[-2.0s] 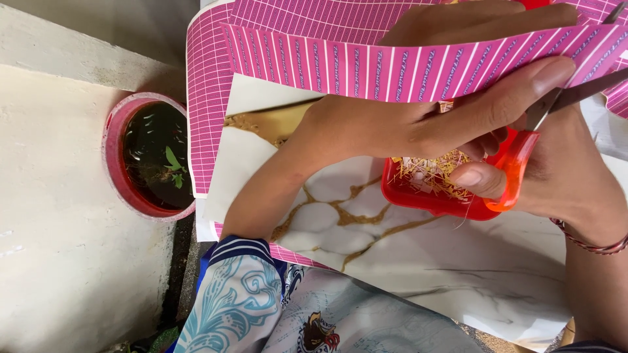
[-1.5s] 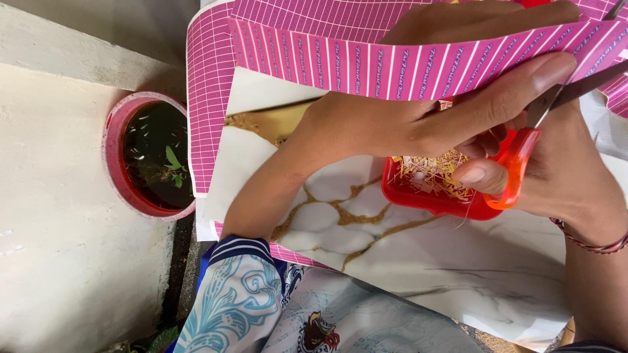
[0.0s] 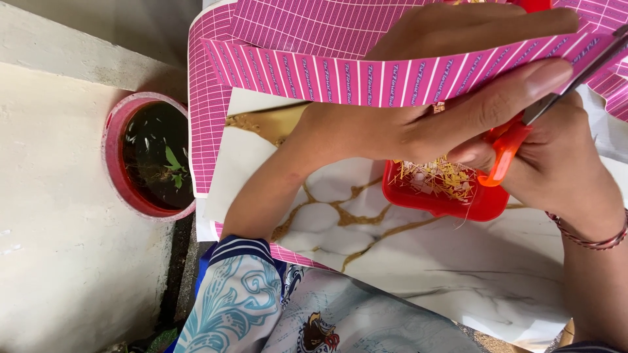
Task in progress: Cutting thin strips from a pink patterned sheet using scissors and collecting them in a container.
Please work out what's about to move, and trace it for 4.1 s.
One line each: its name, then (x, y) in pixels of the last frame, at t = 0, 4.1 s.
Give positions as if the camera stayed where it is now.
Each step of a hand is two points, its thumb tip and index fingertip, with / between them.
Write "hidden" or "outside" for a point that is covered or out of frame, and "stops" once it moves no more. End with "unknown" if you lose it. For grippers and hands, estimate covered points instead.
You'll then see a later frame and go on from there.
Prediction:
orange-handled scissors: (525, 122) outside
pink patterned paper strip with yellow back: (407, 82) (616, 24)
left hand: (526, 94)/(571, 69) (411, 92)/(412, 89)
right hand: (465, 153)/(462, 138) outside

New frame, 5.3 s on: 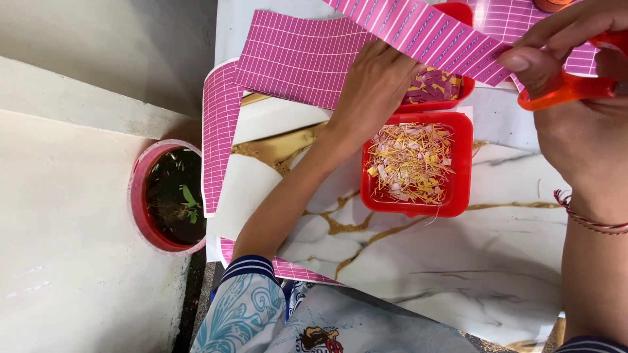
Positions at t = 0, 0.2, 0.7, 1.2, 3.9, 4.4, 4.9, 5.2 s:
orange-handled scissors: (589, 88) (591, 84) (598, 104) (594, 128) (475, 122) stops
pink patterned paper strip with yellow back: (422, 31) (429, 30) (398, 61) (361, 112) (364, 84) (368, 86) stops
left hand: (417, 72)/(412, 71) (422, 67)/(422, 66) (483, 130)/(413, 148) (468, 103)/(446, 115) (465, 65)/(437, 80) (457, 74)/(435, 78) (444, 82)/(475, 63) (464, 83)/(444, 71)
right hand: (504, 33)/(542, 55) (507, 36)/(554, 47) (505, 57)/(541, 77) (531, 97)/(526, 90) (429, 174)/(476, 159) (444, 181)/(467, 161) (436, 175)/(470, 160) (439, 170)/(460, 160)

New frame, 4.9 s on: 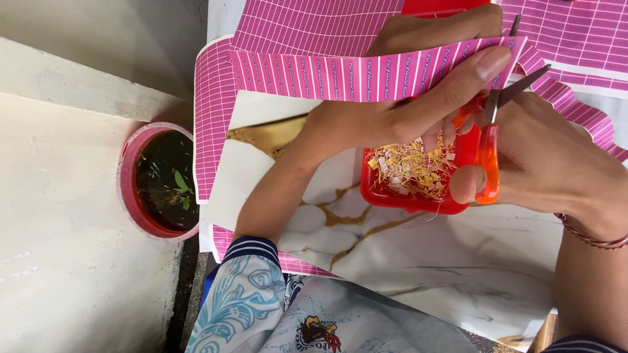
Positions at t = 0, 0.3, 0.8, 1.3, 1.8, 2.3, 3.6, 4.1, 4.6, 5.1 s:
orange-handled scissors: (490, 119) (489, 116) (484, 117) (481, 115) (484, 110) (488, 100) (606, 126) (602, 99) (602, 87) (524, 66)
pink patterned paper strip with yellow back: (378, 77) (379, 82) (371, 82) (363, 87) (361, 105) (378, 102) (365, 41) (452, 24) (409, 38) (364, 28)
left hand: (458, 74)/(498, 54) (491, 79)/(469, 64) (487, 67)/(468, 70) (482, 61)/(449, 83) (484, 72)/(466, 100) (496, 64)/(533, 50) (470, 69)/(497, 47) (505, 72)/(513, 60) (441, 88)/(503, 70) (459, 30)/(388, 77)
right hand: (445, 176)/(480, 159) (449, 171)/(469, 159) (435, 159)/(449, 161) (427, 154)/(449, 166) (456, 122)/(441, 141) (457, 111)/(463, 106) (553, 160)/(547, 123) (521, 65)/(523, 76) (536, 47)/(543, 43) (476, 121)/(470, 101)

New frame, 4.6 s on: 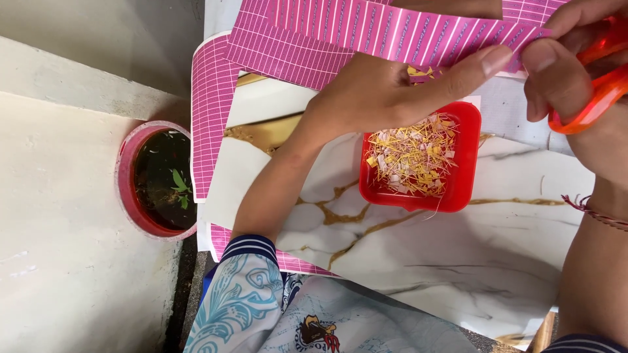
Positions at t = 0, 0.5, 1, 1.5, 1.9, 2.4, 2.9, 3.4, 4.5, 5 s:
orange-handled scissors: (603, 83) (525, 63) (501, 68) (500, 70) (499, 69) (497, 69) (495, 65) (492, 65) (476, 63) (471, 56)
pink patterned paper strip with yellow back: (407, 34) (361, 23) (387, 31) (386, 31) (386, 32) (384, 32) (382, 31) (386, 34) (385, 26) (383, 31)
left hand: (440, 85)/(504, 66) (458, 25)/(386, 74) (461, 48)/(490, 3) (464, 38)/(492, 4) (466, 40)/(497, 4) (462, 44)/(494, 6) (459, 41)/(491, 5) (449, 44)/(490, 8) (434, 74)/(465, 4) (451, 74)/outside
right hand: (537, 43)/(544, 39) (475, 119)/(469, 98) (465, 118)/(474, 132) (474, 118)/(474, 133) (472, 117)/(473, 131) (462, 112)/(479, 132) (476, 107)/(474, 133) (452, 100)/(468, 138) (437, 95)/(459, 137) (435, 86)/(457, 133)

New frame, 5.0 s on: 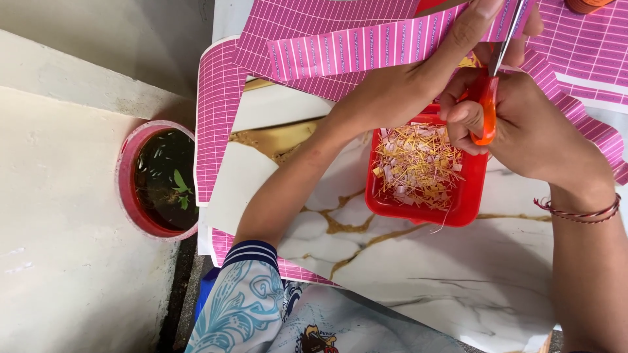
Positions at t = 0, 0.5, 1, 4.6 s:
orange-handled scissors: (492, 75) (483, 77) (541, 80) (601, 131)
pink patterned paper strip with yellow back: (397, 43) (385, 26) (388, 24) (366, 88)
left hand: (464, 88)/(490, 9) (458, 63)/outside (456, 39)/outside (540, 78)/(504, 96)
right hand: (454, 103)/(473, 150) (436, 112)/(475, 157) (485, 122)/(517, 147) (516, 81)/(531, 89)

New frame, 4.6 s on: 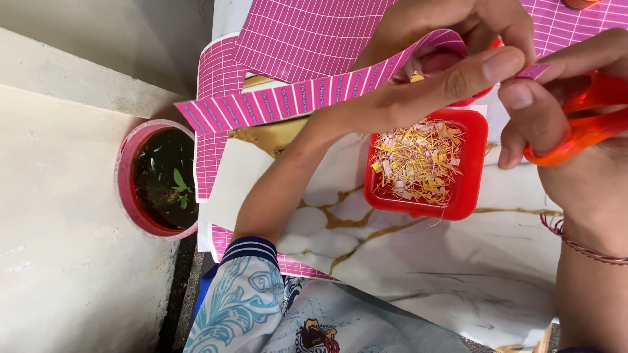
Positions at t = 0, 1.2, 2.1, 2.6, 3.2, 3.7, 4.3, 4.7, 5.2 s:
orange-handled scissors: (594, 123) (492, 158) (494, 158) (495, 157) (494, 152) (493, 143) (492, 139) (482, 153) (520, 149)
pink patterned paper strip with yellow back: (363, 81) (383, 184) (379, 179) (379, 182) (375, 176) (372, 174) (369, 178) (374, 191) (360, 153)
left hand: (530, 65)/(497, 86) (513, 90)/(500, 110) (514, 93)/(503, 105) (514, 91)/(502, 106) (514, 86)/(501, 102) (511, 80)/(504, 99) (509, 89)/(505, 104) (513, 105)/(511, 113) (480, 62)/(488, 77)
right hand: (510, 75)/(525, 82) (425, 220)/(485, 173) (435, 223)/(458, 161) (434, 222)/(443, 151) (438, 184)/(463, 151) (431, 182)/(455, 147) (432, 153)/(442, 143) (464, 111)/(460, 93) (452, 162)/(457, 146)

